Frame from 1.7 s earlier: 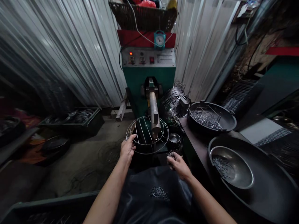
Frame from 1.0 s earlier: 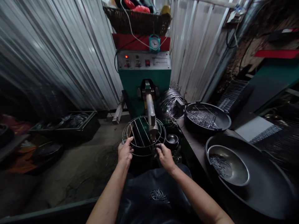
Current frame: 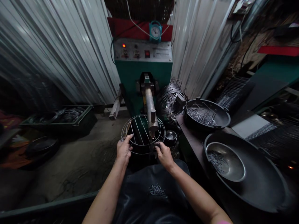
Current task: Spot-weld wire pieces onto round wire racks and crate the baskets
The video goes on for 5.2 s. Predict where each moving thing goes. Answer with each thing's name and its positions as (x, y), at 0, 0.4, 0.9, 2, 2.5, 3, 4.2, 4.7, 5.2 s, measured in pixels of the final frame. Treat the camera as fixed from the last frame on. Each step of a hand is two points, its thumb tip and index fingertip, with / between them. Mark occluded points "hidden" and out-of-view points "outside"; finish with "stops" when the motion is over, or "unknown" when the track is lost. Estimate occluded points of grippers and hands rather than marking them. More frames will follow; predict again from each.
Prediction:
round wire rack: (143, 134) (144, 134) (144, 134) hidden hidden (139, 142) (143, 140) (142, 139) (143, 136)
right hand: (156, 146)/(154, 145) (156, 145)/(154, 144) (156, 142)/(153, 142) (177, 174)/(179, 176) unknown

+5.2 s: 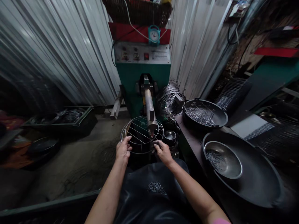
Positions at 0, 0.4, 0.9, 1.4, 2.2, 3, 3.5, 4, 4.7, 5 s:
left hand: (131, 136)/(126, 140) (133, 134)/(127, 138) (133, 134)/(127, 139) (133, 135)/(126, 140) (132, 136)/(127, 142) (136, 135)/(130, 139) (136, 134)/(131, 140) (130, 128)/(128, 132) (134, 137)/(129, 140) (135, 136)/(129, 139)
right hand: (154, 145)/(152, 144) (154, 141)/(153, 141) (156, 140)/(154, 140) (176, 163)/(174, 160) (171, 157)/(171, 156) (154, 144)/(152, 144) (154, 141)/(152, 140) (175, 162)/(172, 160) (151, 148)/(148, 147) (152, 146)/(149, 146)

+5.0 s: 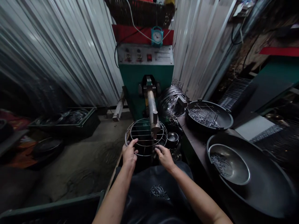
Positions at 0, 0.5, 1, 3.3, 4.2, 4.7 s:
left hand: (137, 139)/(131, 141) (137, 142)/(131, 145) (138, 137)/(134, 142) (123, 167)/(124, 164) (133, 136)/(128, 139) (132, 137)/(128, 141)
right hand: (155, 149)/(152, 149) (156, 149)/(153, 149) (156, 142)/(153, 144) (170, 206)/(168, 210) (183, 179)/(182, 178) (183, 179)/(181, 175)

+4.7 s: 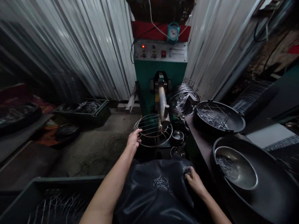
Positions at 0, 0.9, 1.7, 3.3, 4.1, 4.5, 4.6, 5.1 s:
right hand: (186, 175)/(185, 171) (183, 173)/(182, 170) (177, 147)/(175, 146) (165, 139)/(164, 139) (175, 144)/(172, 143) unknown

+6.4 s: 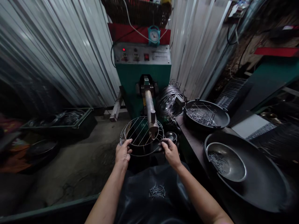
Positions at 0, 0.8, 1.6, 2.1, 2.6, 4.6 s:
right hand: (161, 143)/(159, 143) (157, 146)/(155, 146) (157, 143)/(156, 143) (182, 172)/(179, 169) (164, 149)/(161, 148) (179, 164)/(178, 165)

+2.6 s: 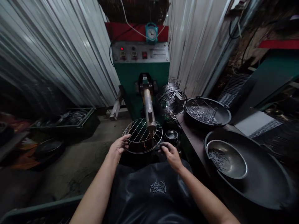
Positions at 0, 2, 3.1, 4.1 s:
right hand: (163, 146)/(160, 146) (179, 162)/(178, 162) (155, 146)/(153, 146) (154, 141)/(153, 142)

